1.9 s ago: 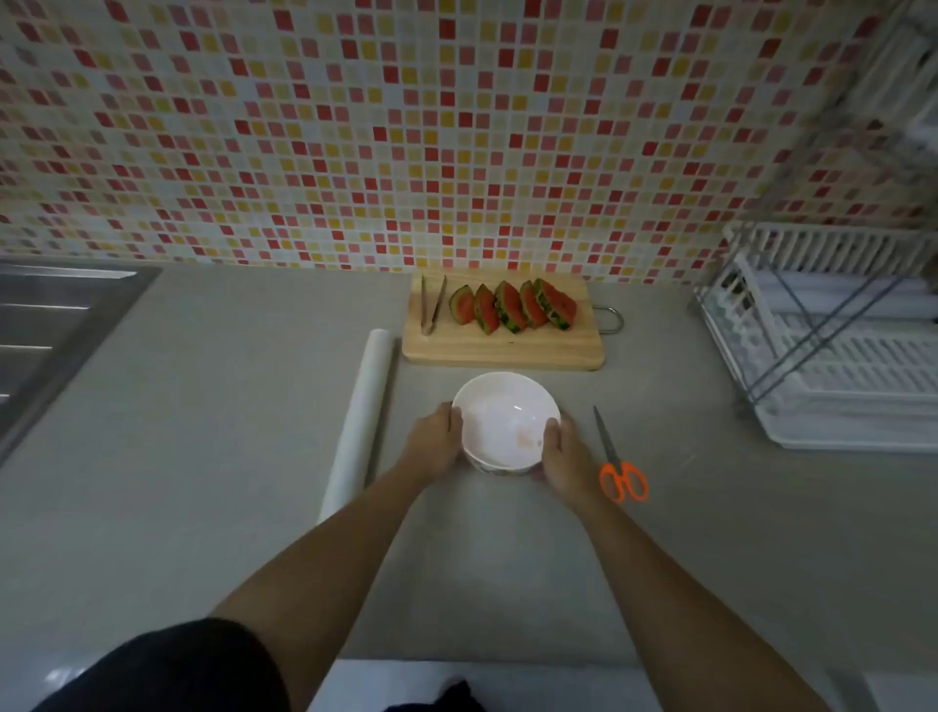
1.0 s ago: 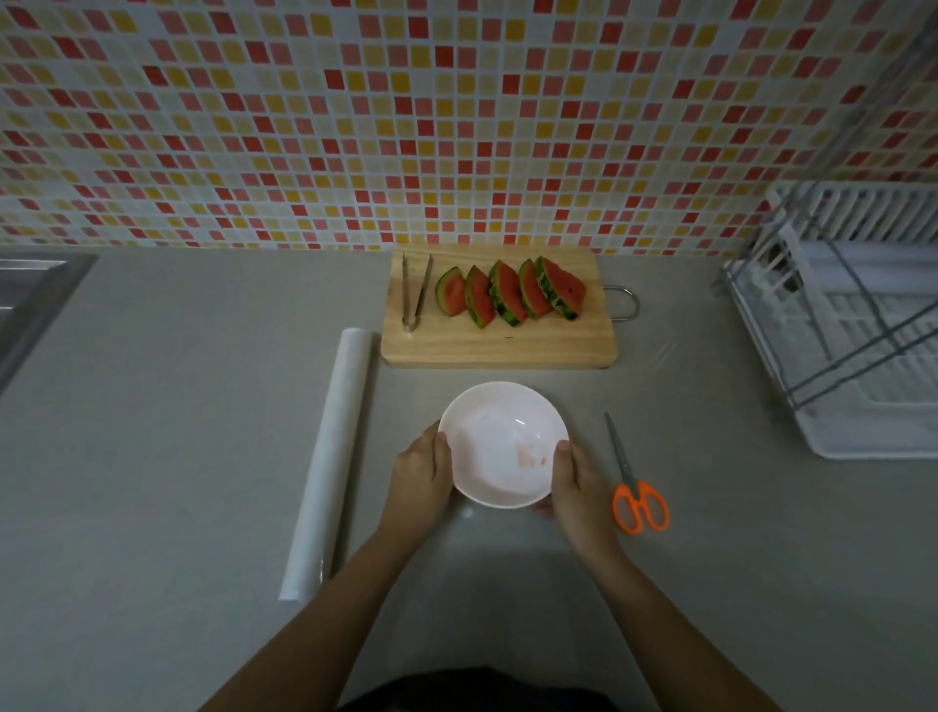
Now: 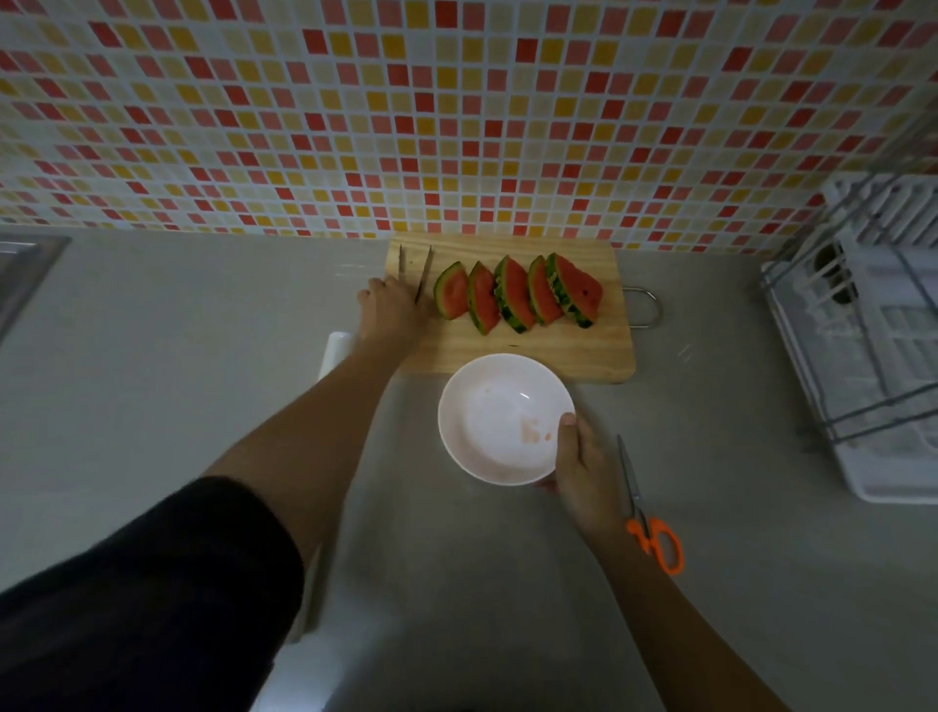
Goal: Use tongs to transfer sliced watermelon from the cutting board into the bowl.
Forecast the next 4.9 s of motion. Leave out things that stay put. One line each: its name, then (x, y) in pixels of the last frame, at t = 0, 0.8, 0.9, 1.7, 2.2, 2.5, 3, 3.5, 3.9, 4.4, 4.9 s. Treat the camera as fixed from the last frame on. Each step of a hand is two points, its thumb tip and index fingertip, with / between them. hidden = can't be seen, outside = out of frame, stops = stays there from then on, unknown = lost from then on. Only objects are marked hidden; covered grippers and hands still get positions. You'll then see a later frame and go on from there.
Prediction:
metal tongs: (410, 286) (539, 304) (549, 301) (480, 349) (472, 442) (484, 340) (512, 292) (477, 334) (468, 439) (476, 336) (486, 325)
large watermelon slice: (576, 289) (576, 289) (582, 288) (540, 332) (509, 428) (492, 433) stops
watermelon slice with pale rind: (544, 291) (544, 291) (544, 291) (544, 291) (544, 291) (544, 291) (553, 292) (537, 327) (527, 449) (501, 481) (501, 481)
left hand: (416, 292)/(398, 298) (537, 302)/(517, 319) (547, 302)/(526, 321) (449, 346)/(445, 363) (458, 421)/(429, 440) (473, 334)/(438, 365) (499, 297)/(484, 308) (448, 344)/(453, 369) (456, 444)/(449, 465) (472, 333)/(454, 373) (470, 328)/(470, 351)
right hand: (567, 416)/(549, 408) (569, 417)/(550, 405) (568, 418)/(550, 405) (576, 413)/(538, 424) (573, 410)/(539, 421) (573, 408)/(544, 414) (571, 407)/(539, 426) (575, 407)/(539, 431) (573, 405)/(540, 418) stops

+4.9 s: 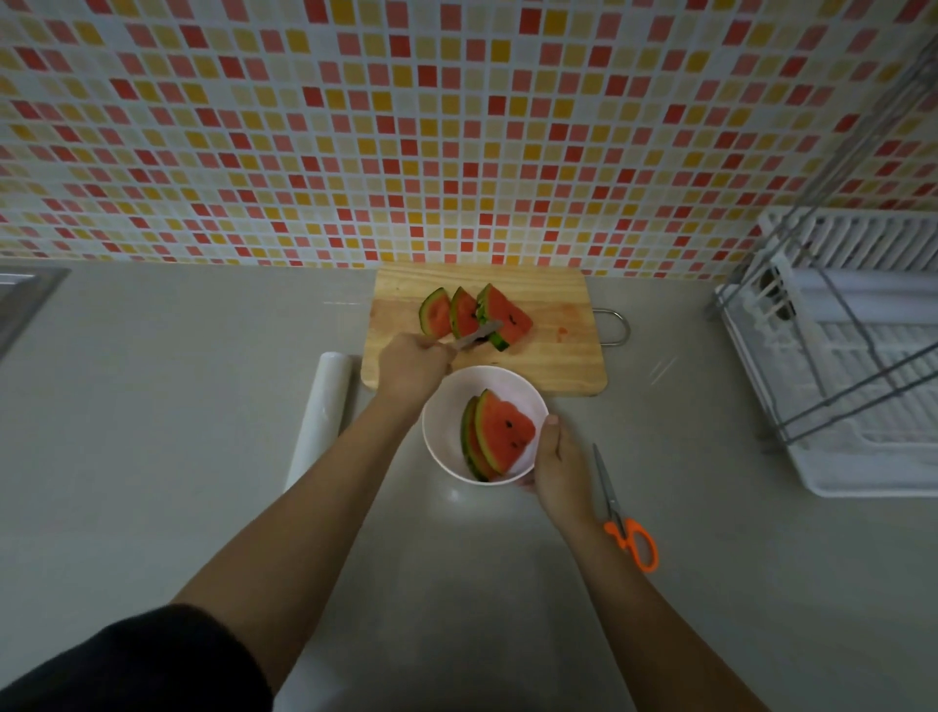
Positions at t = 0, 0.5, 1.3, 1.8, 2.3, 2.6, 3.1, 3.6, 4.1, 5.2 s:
metal tongs: (467, 341) (460, 449) (445, 336) (453, 383) (471, 440) (405, 333) (407, 318) (427, 422) (429, 416) (405, 319)
watermelon slice with striped rind: (503, 317) (506, 424) (495, 433) stops
thin watermelon slice: (463, 311) (463, 311) (470, 319) (498, 354) (514, 422) (506, 484) stops
small watermelon slice: (435, 313) (435, 313) (435, 313) (435, 313) (435, 313) (435, 313) (440, 303) (457, 407) (456, 447) (456, 447)
left hand: (453, 344)/(453, 364) (443, 451)/(436, 486) (446, 336)/(431, 363) (418, 398)/(429, 419) (452, 430)/(425, 465) (388, 346)/(383, 383) (387, 342)/(396, 347) (410, 454)/(410, 448) (412, 422)/(414, 444) (432, 371)/(437, 398)
right hand: (551, 416)/(524, 431) (549, 414)/(519, 429) (554, 418)/(519, 448) (556, 417)/(524, 435) (554, 416)/(522, 438) (555, 417)/(522, 443) (554, 418)/(521, 443) (554, 416)/(522, 440) (556, 417)/(523, 440) (557, 418)/(528, 454)

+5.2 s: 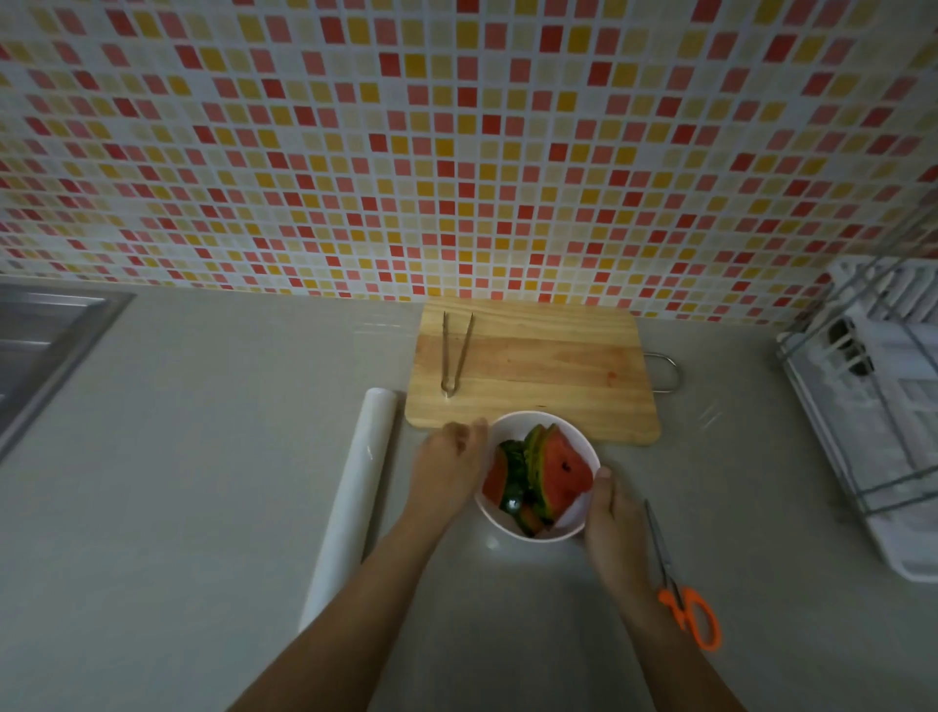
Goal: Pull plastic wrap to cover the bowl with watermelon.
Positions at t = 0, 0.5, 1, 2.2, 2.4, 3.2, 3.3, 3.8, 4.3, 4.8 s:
white bowl: (538, 477) (522, 538) (520, 541) stops
roll of plastic wrap: (349, 509) (349, 509) (349, 509) (535, 434) (554, 446) (532, 405) (530, 402) (538, 405) (562, 445) (577, 448)
left hand: (481, 416)/(483, 442) (472, 502)/(476, 503) (294, 493)/(314, 505) (568, 468)/(547, 396) (610, 487)/(588, 406) (568, 474)/(565, 370) (565, 479)/(562, 373) (587, 511)/(567, 387) (621, 591)/(611, 460) (657, 618)/(639, 463)
right hand: (609, 470)/(577, 508) (596, 522)/(564, 550) (593, 527)/(566, 545) (706, 243)/(663, 233) (706, 191)/(674, 175) (625, 336)/(631, 292) (662, 307)/(666, 287) (744, 322)/(741, 326) (764, 330)/(737, 312) (730, 394)/(731, 411)

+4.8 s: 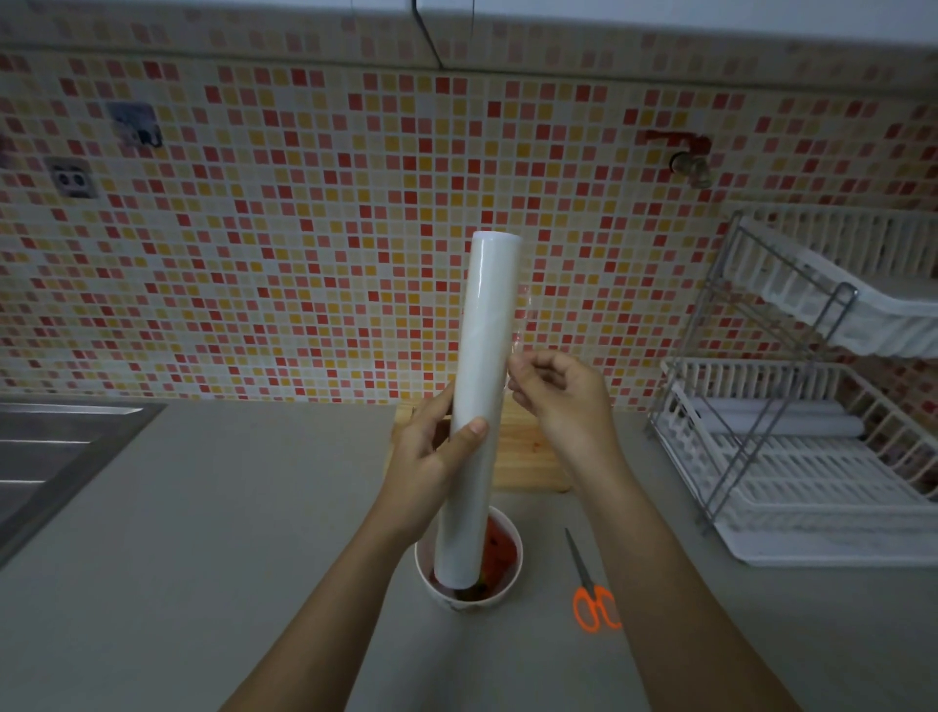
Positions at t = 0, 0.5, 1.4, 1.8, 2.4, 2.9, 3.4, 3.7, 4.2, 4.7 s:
roll of plastic wrap: (478, 410) (471, 386) (454, 341) (454, 375) (462, 494) (457, 524) (452, 535) (439, 542) (415, 548) (413, 551)
left hand: (489, 418)/(485, 378) (475, 394)/(479, 359) (454, 352)/(465, 328) (453, 374)/(469, 364) (497, 455)/(462, 449) (471, 480)/(454, 504) (466, 494)/(448, 519) (438, 510)/(434, 529) (434, 525)/(398, 524) (426, 523)/(403, 517)
right hand: (512, 353)/(510, 357) (509, 384)/(507, 394) (477, 489)/(476, 487) (494, 505)/(487, 483) (501, 429)/(498, 458) (530, 479)/(524, 503) (540, 506)/(527, 517) (536, 518)/(527, 534) (523, 519)/(514, 538) (521, 521)/(505, 527)

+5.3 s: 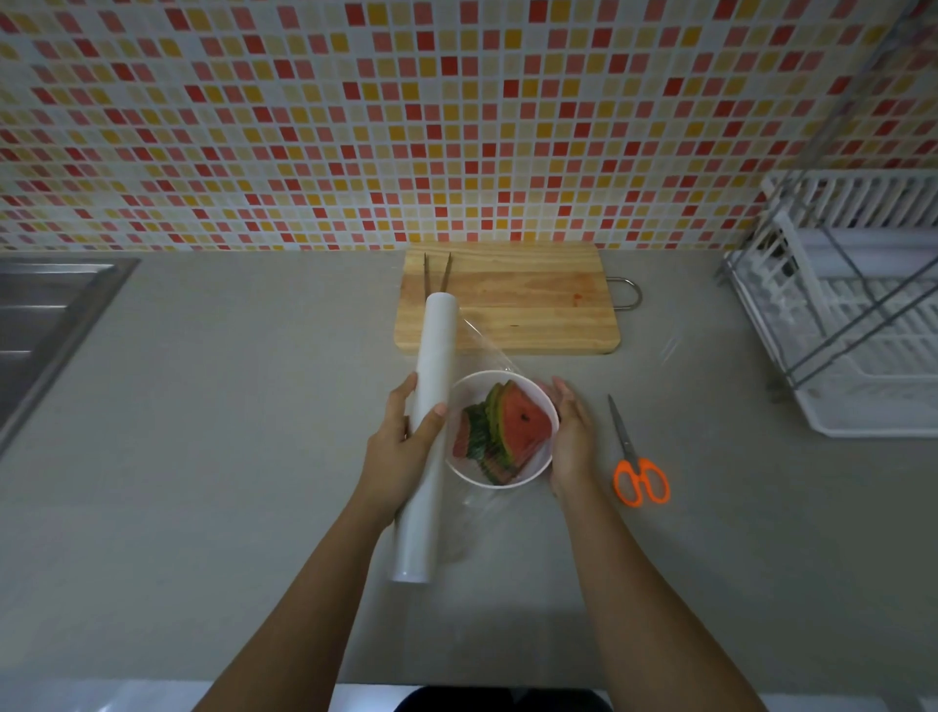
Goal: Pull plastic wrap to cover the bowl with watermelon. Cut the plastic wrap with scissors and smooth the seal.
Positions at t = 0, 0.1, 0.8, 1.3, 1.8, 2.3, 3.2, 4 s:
white bowl: (501, 429) (501, 429) (494, 430) (513, 407) (520, 396) stops
roll of plastic wrap: (428, 436) (426, 436) (413, 446) (430, 423) (438, 412) stops
orange-handled scissors: (632, 460) (632, 460) (632, 460) (632, 460) (632, 460) (631, 459) (630, 458) (519, 482)
left hand: (440, 403)/(416, 369) (438, 403)/(414, 371) (426, 413)/(406, 428) (444, 418)/(421, 428) (446, 428)/(435, 439) (423, 430)/(426, 469) stops
right hand: (570, 392)/(542, 382) (588, 386)/(531, 386) (560, 397)/(544, 413) (580, 373)/(565, 390) (581, 360)/(569, 378) (581, 360)/(570, 373) (631, 475)/(649, 468) (501, 518)/(512, 498)

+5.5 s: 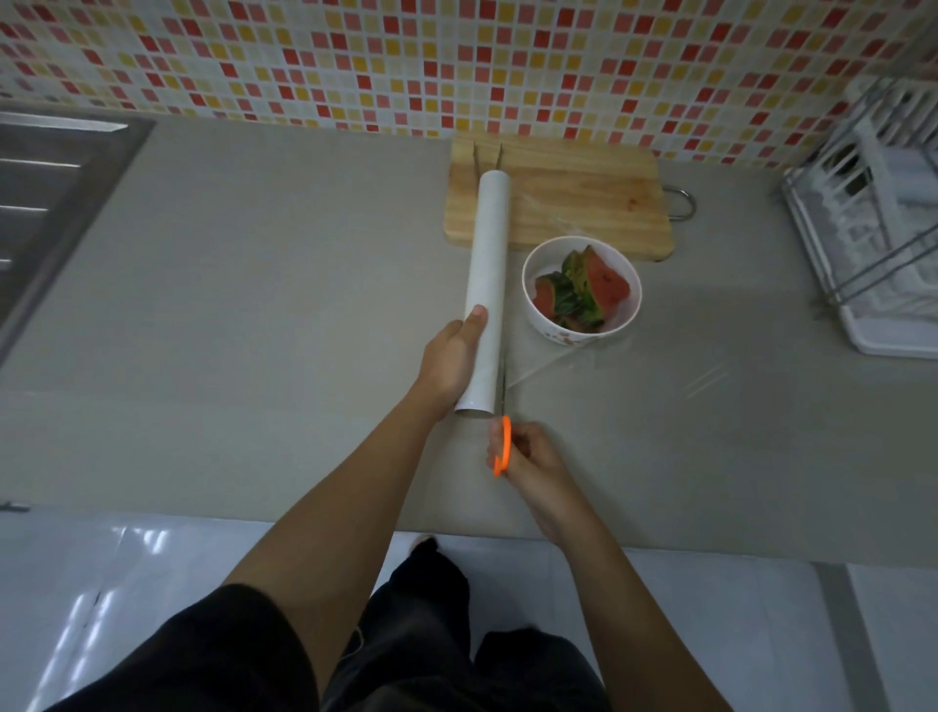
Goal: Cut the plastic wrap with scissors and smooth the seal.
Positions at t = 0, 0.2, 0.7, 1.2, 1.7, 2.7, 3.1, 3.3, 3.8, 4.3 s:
roll of plastic wrap: (485, 291) (484, 288) (483, 295) (470, 302) (459, 296) (425, 306) (392, 315) (356, 328) (344, 323) (349, 329)
orange-handled scissors: (504, 413) (503, 389) (508, 342) (497, 312) (489, 303) (478, 260) (471, 234) (468, 236) (407, 336) (399, 349)
left hand: (484, 305)/(490, 338) (483, 304)/(490, 335) (480, 309)/(485, 343) (464, 319)/(469, 354) (449, 311)/(458, 345) (407, 315)/(421, 350) (370, 323)/(387, 361) (338, 326)/(360, 351) (338, 335)/(335, 331) (336, 343)/(334, 352)
right hand: (482, 428)/(495, 447) (487, 400)/(498, 424) (494, 347)/(490, 364) (483, 312)/(480, 339) (473, 312)/(475, 341) (466, 255)/(469, 283) (463, 234)/(463, 257) (454, 242)/(453, 271) (405, 349)/(420, 351) (423, 323)/(445, 309)

